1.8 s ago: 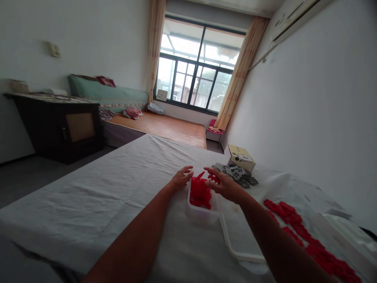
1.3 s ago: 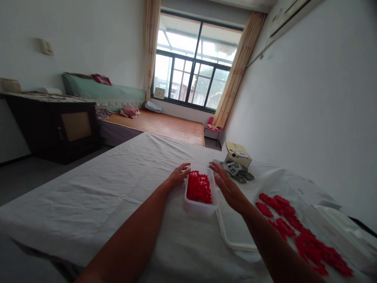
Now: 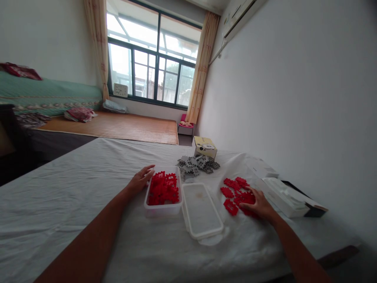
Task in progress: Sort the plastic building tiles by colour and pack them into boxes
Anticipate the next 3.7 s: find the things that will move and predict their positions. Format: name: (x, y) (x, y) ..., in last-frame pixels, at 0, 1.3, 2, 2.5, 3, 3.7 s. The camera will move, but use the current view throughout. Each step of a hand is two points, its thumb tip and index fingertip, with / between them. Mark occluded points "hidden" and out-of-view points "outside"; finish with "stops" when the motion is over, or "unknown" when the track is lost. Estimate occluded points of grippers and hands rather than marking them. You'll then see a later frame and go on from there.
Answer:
bunch of red tiles: hidden (226, 190) (226, 190) (227, 189) (226, 185) (233, 184)

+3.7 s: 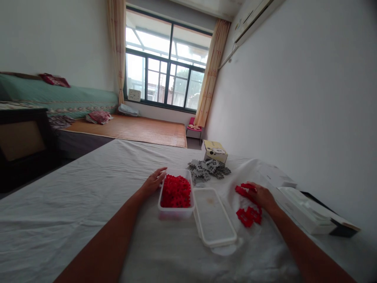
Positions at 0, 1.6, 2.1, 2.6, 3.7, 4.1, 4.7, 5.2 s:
bunch of red tiles: (246, 191) (177, 185) hidden hidden hidden hidden hidden hidden
bunch of red tiles: (249, 216) (249, 216) (250, 203) (245, 210) (218, 179) (183, 192) (175, 188) (175, 188)
right hand: (248, 189)/(246, 184) (235, 188)/(236, 183) (249, 192)/(248, 189) (245, 224)/(241, 201) (210, 188)/(210, 180) (184, 196)/(184, 177) (176, 184)/(169, 181) (187, 188)/(179, 176)

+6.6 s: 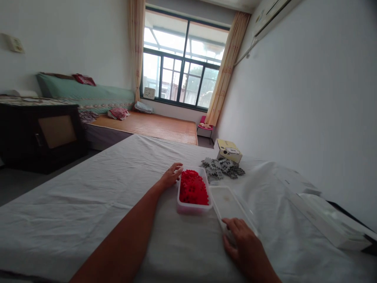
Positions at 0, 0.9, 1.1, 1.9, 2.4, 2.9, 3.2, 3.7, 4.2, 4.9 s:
clear plastic container: (194, 194) (194, 194) (194, 194) (192, 194) (258, 176) (267, 177) (272, 179) stops
clear plastic lid: (232, 212) (197, 180) (198, 187) (192, 186) (258, 169) (269, 171) (274, 174) stops
white cardboard box: (228, 156) (228, 156) (228, 156) (228, 156) (228, 156) (228, 156) (228, 156) (228, 156) (228, 152) (187, 182)
yellow cardboard box lid: (229, 148) (229, 148) (229, 148) (229, 148) (229, 148) (229, 148) (229, 148) (229, 148) (230, 146) (191, 166)
left hand: (183, 169)/(183, 167) (181, 166)/(184, 167) (184, 170)/(183, 165) (187, 169)/(186, 174) (197, 178)/(197, 179) (197, 178)/(197, 181) (197, 179)/(197, 183) (196, 180)/(197, 185) (196, 181)/(197, 185) (173, 161)/(171, 159)
right hand: (227, 237)/(221, 222) (210, 185)/(206, 183) (212, 192)/(210, 195) (211, 195)/(208, 186) (278, 179)/(277, 177) (274, 168)/(280, 165) (239, 160)/(243, 152) (226, 159)/(231, 150) (230, 153)/(235, 145) (200, 184)/(204, 168)

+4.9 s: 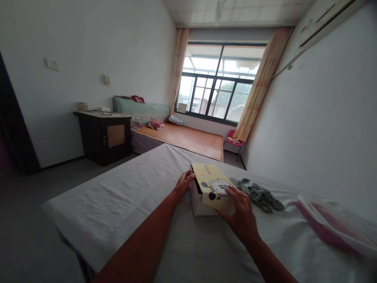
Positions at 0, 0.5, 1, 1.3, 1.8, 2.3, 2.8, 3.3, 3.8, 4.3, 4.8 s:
white cardboard box: (207, 200) (218, 192) (218, 193) (214, 191) (207, 204) (208, 204) (213, 206) (214, 206) (214, 207) (214, 218) (217, 216)
yellow cardboard box lid: (213, 184) (263, 172) (284, 179) (299, 183) (217, 158) (206, 164) stops
bunch of grey tiles: hidden hidden hidden hidden hidden (239, 198) (245, 199) (236, 186) (214, 212) stops
left hand: (195, 174)/(194, 171) (198, 179)/(196, 173) (199, 179)/(197, 171) (194, 180)/(195, 169) (193, 181)/(198, 173) (196, 180)/(199, 175) (198, 178)/(200, 175) (198, 181)/(201, 176) (198, 182)/(201, 176) (201, 185)/(204, 178) (202, 187)/(209, 182)
right hand: (222, 207)/(228, 189) (273, 193)/(284, 189) unknown

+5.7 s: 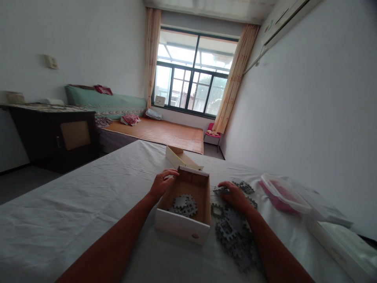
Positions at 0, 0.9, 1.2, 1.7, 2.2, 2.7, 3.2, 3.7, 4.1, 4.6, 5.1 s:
bunch of grey tiles: (222, 190) (181, 192) (181, 192) (181, 192) (181, 192) hidden hidden hidden hidden hidden hidden
bunch of grey tiles: hidden (236, 196) (234, 195) (237, 189) (205, 183) (212, 171) (189, 200) hidden hidden hidden hidden
bunch of grey tiles: hidden hidden hidden hidden hidden hidden hidden (224, 216) (223, 205) (237, 186) (188, 196)
right hand: (223, 195)/(219, 188) (235, 204)/(233, 186) (232, 202)/(230, 190) (233, 191)/(236, 185) (207, 181)/(213, 178) (209, 163)/(213, 163) (218, 203)/(213, 189) (225, 230)/(216, 206) (223, 214)/(220, 194) (231, 192)/(234, 182) (195, 194)/(192, 183)

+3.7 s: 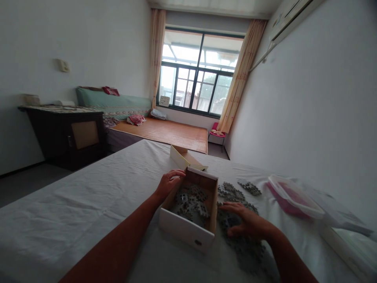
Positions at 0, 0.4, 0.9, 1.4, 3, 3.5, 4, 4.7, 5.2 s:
bunch of grey tiles: (230, 219) (229, 207) (243, 187) (193, 197) (193, 200) hidden hidden hidden hidden
bunch of grey tiles: hidden hidden hidden (247, 211) (244, 200) (243, 190) (194, 199) hidden hidden
bunch of grey tiles: hidden hidden (243, 248) (243, 248) (243, 248) (243, 248) (243, 248) (240, 231) (233, 200)
right hand: (231, 233)/(222, 208) (228, 216)/(225, 195) (237, 194)/(240, 184) (200, 195)/(197, 183) (242, 205)/(243, 197) (242, 193)/(243, 191) (216, 193)/(215, 177) (236, 241)/(235, 219) (229, 204)/(228, 197)

